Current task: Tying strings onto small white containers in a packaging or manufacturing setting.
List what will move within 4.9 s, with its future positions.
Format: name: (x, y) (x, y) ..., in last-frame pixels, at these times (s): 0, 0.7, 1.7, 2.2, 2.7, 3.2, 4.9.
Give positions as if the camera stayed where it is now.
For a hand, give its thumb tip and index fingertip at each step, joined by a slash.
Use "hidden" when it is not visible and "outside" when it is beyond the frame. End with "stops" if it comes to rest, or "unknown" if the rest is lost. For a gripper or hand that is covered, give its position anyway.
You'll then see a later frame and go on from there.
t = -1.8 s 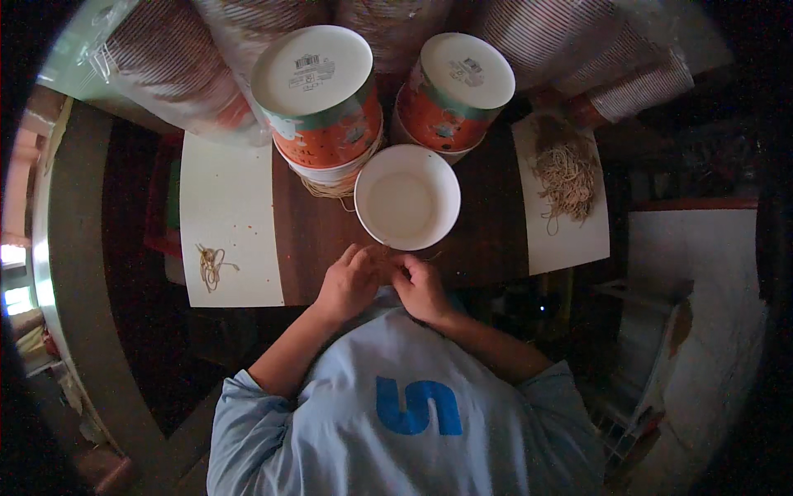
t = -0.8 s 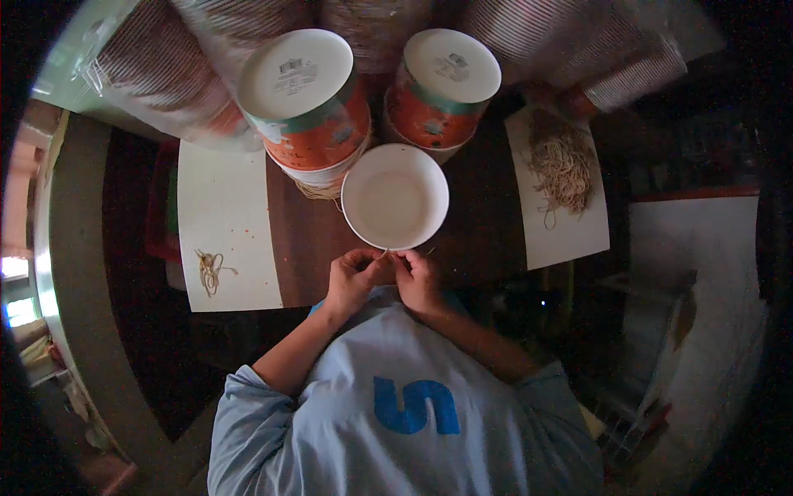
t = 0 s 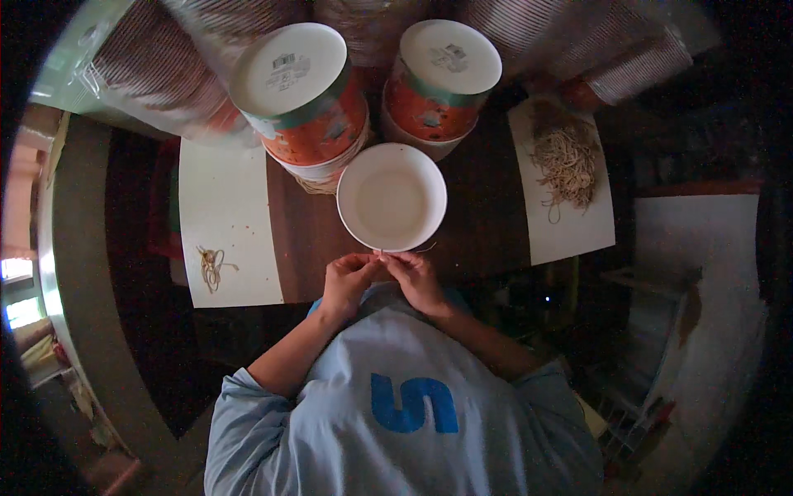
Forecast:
right hand: (386, 258)/(376, 251) (392, 252)/(380, 251) (395, 250)/(381, 252) (394, 251)/(382, 251) (392, 253)/(383, 252) (395, 251)/(382, 253) (397, 251)/(394, 246)

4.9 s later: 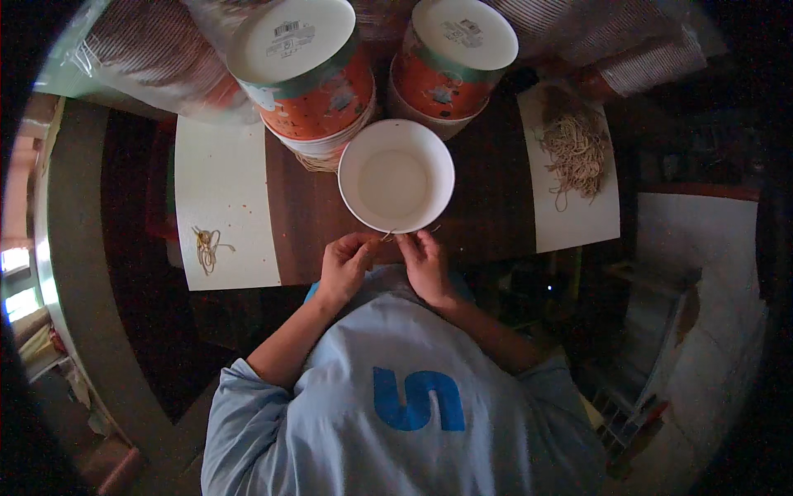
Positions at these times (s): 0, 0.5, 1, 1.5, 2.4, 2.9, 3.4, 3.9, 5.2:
orange and white paper bucket: (396, 177) (391, 178) (392, 180) (394, 188) (397, 226) stops
piece of tan twine: (388, 236) (391, 239) (389, 249) (396, 261) (372, 256) (380, 240) (371, 258) (371, 248) (365, 239)
left hand: (372, 242)/(380, 243) (373, 252)/(381, 256) (375, 264)/(379, 264) (370, 296)/(376, 298) (335, 280)/(340, 280) (361, 245)/(371, 255) (357, 267)/(365, 277) (352, 243)/(371, 257) (357, 246)/(361, 248)
right hand: (401, 234)/(397, 229) (404, 233)/(403, 233) (402, 252)/(402, 237) (409, 250)/(405, 247) (483, 190)/(482, 192) (395, 246)/(385, 227) (410, 246)/(401, 213) (385, 249)/(380, 244) (376, 242)/(378, 236)

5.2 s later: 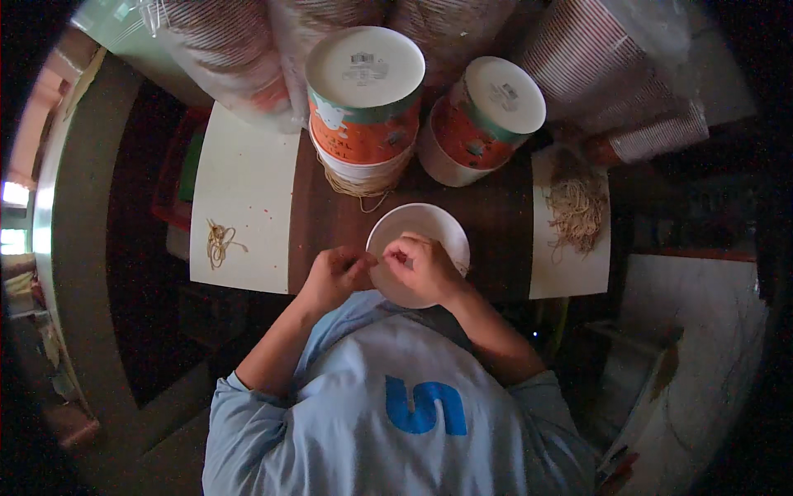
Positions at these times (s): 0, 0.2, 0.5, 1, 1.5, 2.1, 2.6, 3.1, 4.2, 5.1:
orange and white paper bucket: (418, 254) (418, 254) (418, 254) (418, 254) (425, 255) (423, 246) (423, 247) (420, 245) (441, 227) (430, 217)
piece of tan twine: (379, 259) (389, 244) (382, 242) (375, 241) (375, 266) (388, 281) (378, 253) (380, 262) (416, 272) (411, 255)
left hand: (371, 264)/(373, 267) (359, 249)/(360, 250) (354, 248)/(356, 243) (362, 246)/(371, 237) (368, 267)/(370, 259) (375, 269)/(382, 267) (382, 276)/(382, 271) (367, 265)/(369, 267) (407, 272)/(406, 269) (406, 268)/(404, 266)
right hand: (389, 264)/(392, 258) (392, 246)/(395, 243) (387, 244)/(390, 242) (384, 242)/(387, 240) (382, 271)/(389, 250) (401, 293)/(401, 281) (383, 246)/(377, 239) (389, 269)/(388, 260) (421, 285)/(424, 279) (416, 276)/(414, 268)

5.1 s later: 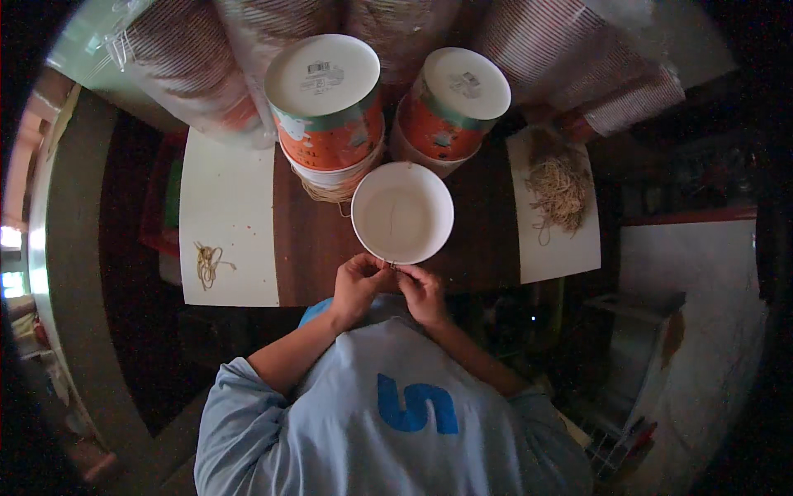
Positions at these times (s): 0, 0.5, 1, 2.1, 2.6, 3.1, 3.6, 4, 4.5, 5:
orange and white paper bucket: (403, 213) (399, 212) (399, 212) (399, 212) (399, 212) (385, 211) (387, 211) (379, 221) (357, 239) (377, 255)
piece of tan twine: (392, 254) (388, 251) (383, 259) (381, 264) (373, 260) (364, 251) (364, 239) (361, 254) (378, 247) hidden
left hand: (388, 268)/(385, 266) (390, 271)/(389, 267) (386, 275)/(385, 268) (379, 273)/(381, 273) (369, 266)/(372, 267) (368, 269)/(374, 276) (368, 284)/(373, 286) (378, 294)/(382, 286) (395, 298)/(398, 294) (365, 315)/(361, 296)
right hand: (399, 275)/(396, 266) (402, 269)/(393, 266) (398, 270)/(386, 268) (393, 267)/(383, 261) (390, 268)/(390, 259) (397, 263)/(396, 260) (386, 280)/(384, 267) (382, 276)/(387, 271) (393, 265)/(387, 235) (409, 212)/(400, 197)

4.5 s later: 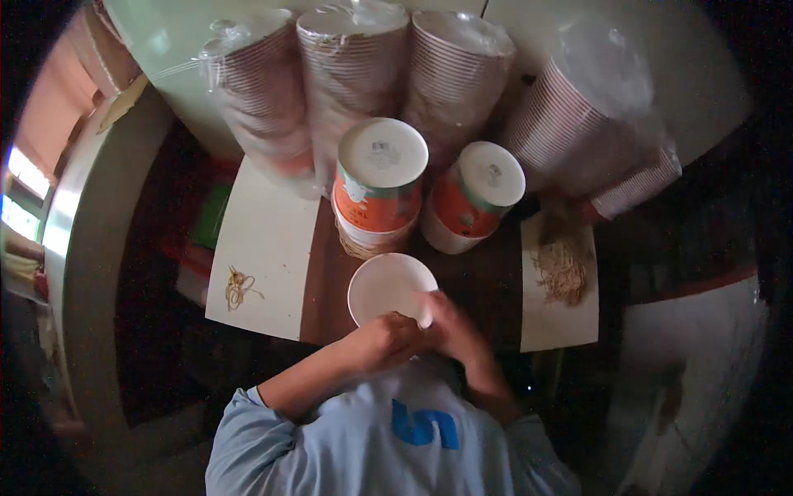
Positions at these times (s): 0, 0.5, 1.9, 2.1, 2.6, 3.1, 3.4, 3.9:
orange and white paper bucket: (393, 296) (409, 311) (383, 170) stops
orange and white paper bucket: (480, 188) (480, 188) (480, 188) (484, 188) (515, 157) (450, 296) (432, 318) (420, 315)
left hand: (419, 347)/(422, 344) (393, 356)/(392, 340) (364, 242)/(333, 205) (375, 288)/(365, 255) (398, 323)/(397, 294) (411, 302)/(414, 273) (391, 311)/(400, 285) (389, 314)/(383, 288)
right hand: (418, 324)/(417, 298) (439, 280)/(433, 267) (459, 214)/(467, 202) (484, 212)/(494, 199) (539, 177)/(548, 171) (506, 278)/(495, 279) (499, 291)/(498, 292) (526, 257)/(524, 252)

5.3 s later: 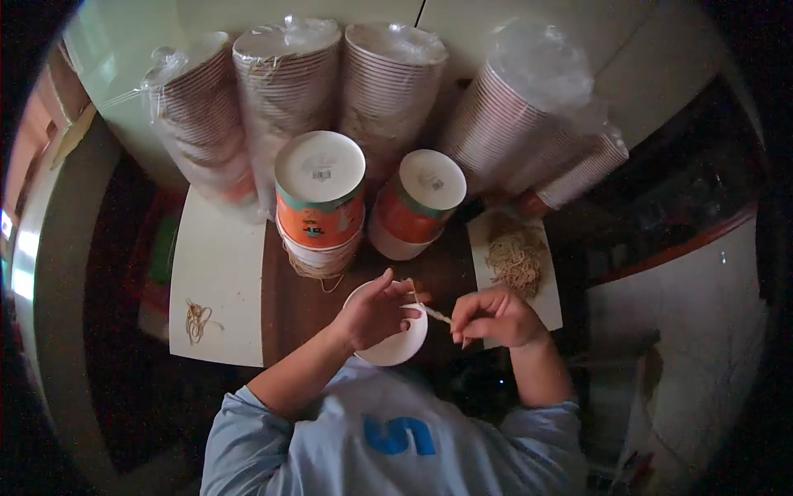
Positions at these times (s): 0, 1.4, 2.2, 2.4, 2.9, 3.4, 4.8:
piece of tan twine: (435, 314) (459, 267) (428, 294) (417, 294) (403, 316) (390, 332) (389, 343)
left hand: (388, 272)/(417, 287) (424, 265)/(428, 265) (406, 279)/(407, 277) (400, 300)/(403, 297) (393, 320)/(395, 321) (381, 334)/(387, 331) (357, 359)/(357, 344)
right hand: (469, 327)/(458, 324) (565, 256)/(553, 250) (442, 297)/(441, 296) (426, 301)/(426, 296) (410, 319)/(410, 313) (400, 333)/(399, 327) (403, 344)/(403, 341)

